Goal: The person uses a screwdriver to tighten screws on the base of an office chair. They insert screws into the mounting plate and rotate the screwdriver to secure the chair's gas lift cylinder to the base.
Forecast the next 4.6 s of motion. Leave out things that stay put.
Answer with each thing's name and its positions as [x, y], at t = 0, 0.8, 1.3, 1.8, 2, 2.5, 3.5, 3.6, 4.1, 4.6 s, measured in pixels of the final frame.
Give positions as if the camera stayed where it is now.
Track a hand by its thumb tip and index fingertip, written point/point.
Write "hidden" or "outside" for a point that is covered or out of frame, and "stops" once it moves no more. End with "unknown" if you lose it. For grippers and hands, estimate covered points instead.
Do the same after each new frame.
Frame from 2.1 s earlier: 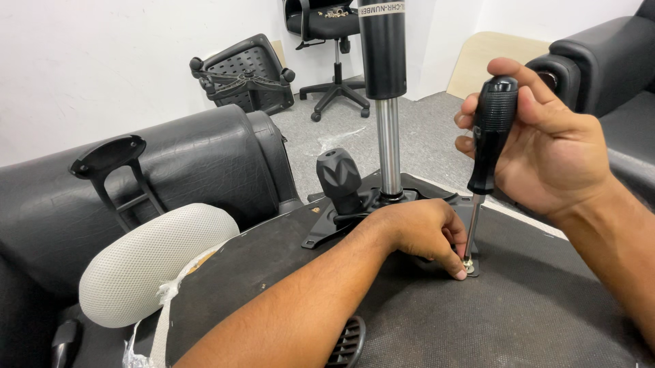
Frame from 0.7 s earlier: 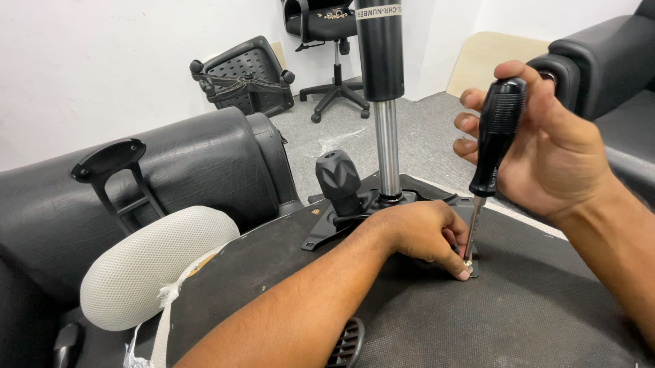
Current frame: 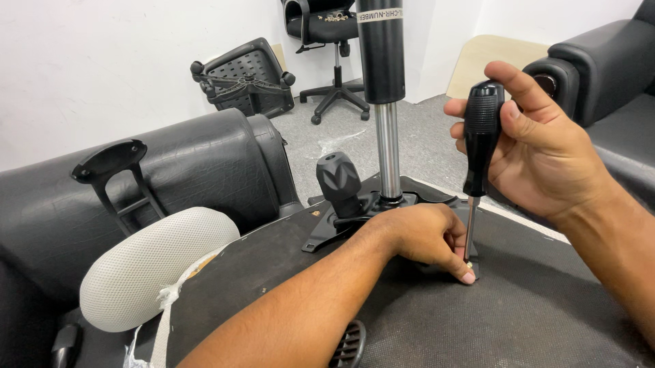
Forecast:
right hand: [503, 106]/[486, 71] [513, 113]/[502, 80] [520, 109]/[491, 79] [524, 96]/[505, 83] [534, 99]/[499, 80] [539, 88]/[494, 81] [524, 102]/[495, 74] [517, 103]/[499, 73] [517, 98]/[498, 73] [535, 96]/[513, 72]

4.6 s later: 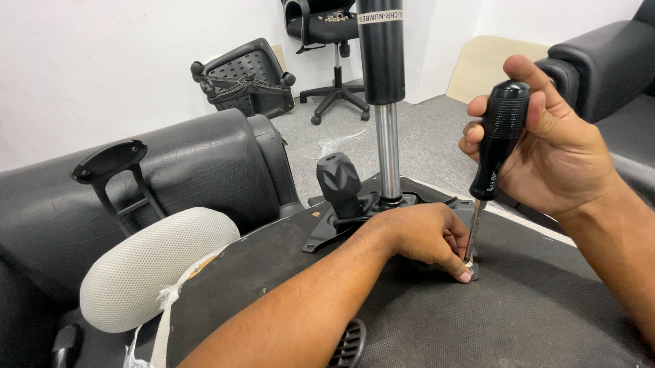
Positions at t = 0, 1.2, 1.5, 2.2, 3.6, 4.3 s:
right hand: [536, 96]/[513, 72] [515, 94]/[483, 69] [497, 108]/[485, 74] [511, 108]/[483, 73] [526, 87]/[493, 72] [509, 103]/[491, 72]

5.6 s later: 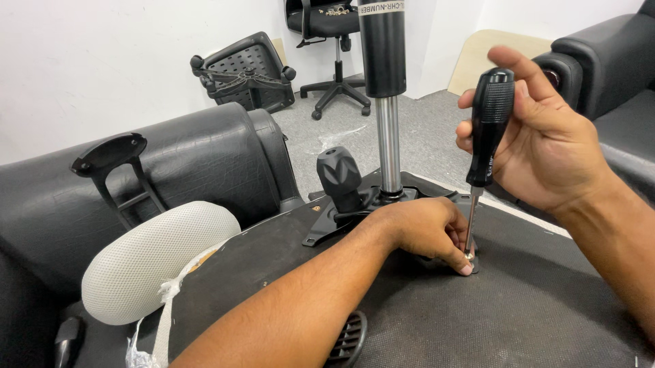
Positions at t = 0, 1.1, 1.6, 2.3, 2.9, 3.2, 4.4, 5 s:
right hand: [524, 82]/[493, 56] [528, 78]/[489, 62] [539, 95]/[502, 67] [514, 109]/[498, 67] [533, 96]/[501, 73] [535, 93]/[514, 71] [502, 109]/[494, 71] [527, 100]/[498, 69]

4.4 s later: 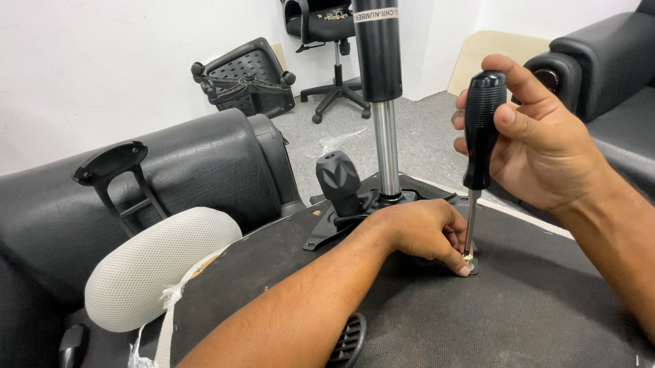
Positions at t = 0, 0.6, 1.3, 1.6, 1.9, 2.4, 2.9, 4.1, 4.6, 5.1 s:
black-handled screwdriver: [479, 158] [483, 158] [482, 157] [485, 159] [487, 159] [483, 158] [493, 158] [485, 156] stops
left hand: [465, 276]/[460, 259] [464, 275]/[458, 259] [462, 278]/[458, 258] [462, 277]/[460, 258] [463, 277]/[461, 260] [466, 275]/[458, 260] [460, 269]/[459, 257] [458, 247]/[459, 241] [454, 259]/[466, 253] [462, 276]/[463, 259]
right hand: [497, 112]/[489, 75] [521, 103]/[492, 72] [522, 92]/[489, 72] [524, 84]/[492, 71] [526, 100]/[497, 74] [542, 81]/[484, 68] [540, 76]/[496, 76] [524, 94]/[494, 59] [516, 96]/[491, 67] [519, 96]/[485, 75]

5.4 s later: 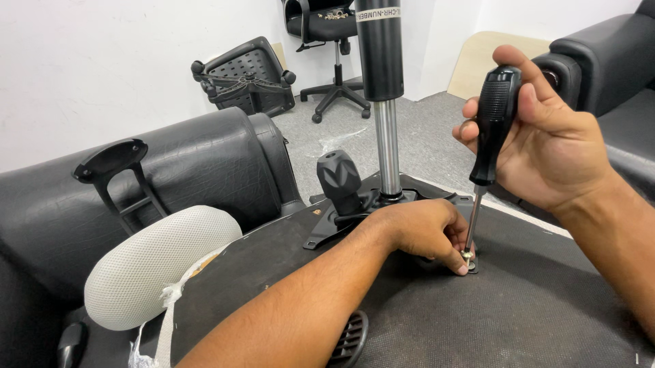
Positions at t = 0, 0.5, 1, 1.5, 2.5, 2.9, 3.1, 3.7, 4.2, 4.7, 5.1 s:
right hand: [527, 89]/[498, 57] [543, 84]/[516, 73] [530, 86]/[507, 66] [528, 96]/[506, 71] [517, 98]/[491, 63] [514, 92]/[486, 61] [508, 102]/[484, 61] [515, 102]/[492, 63] [524, 92]/[493, 63] [530, 93]/[504, 69] [534, 96]/[498, 63]

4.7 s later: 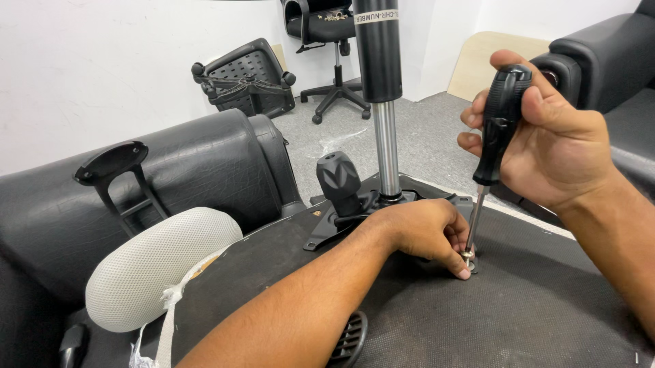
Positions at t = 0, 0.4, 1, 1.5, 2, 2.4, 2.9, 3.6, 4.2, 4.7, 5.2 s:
black-handled screwdriver: [491, 154] [487, 157] [495, 158] [486, 156] [490, 157] [487, 156] [483, 155] [480, 157] [477, 157] [485, 159] [489, 158]
right hand: [530, 93]/[504, 69] [534, 96]/[498, 63] [549, 94]/[524, 79] [533, 83]/[505, 70] [534, 88]/[512, 63] [519, 100]/[505, 67] [520, 103]/[501, 65] [513, 104]/[491, 69] [505, 111]/[484, 63] [521, 112]/[493, 73] [539, 102]/[508, 59]

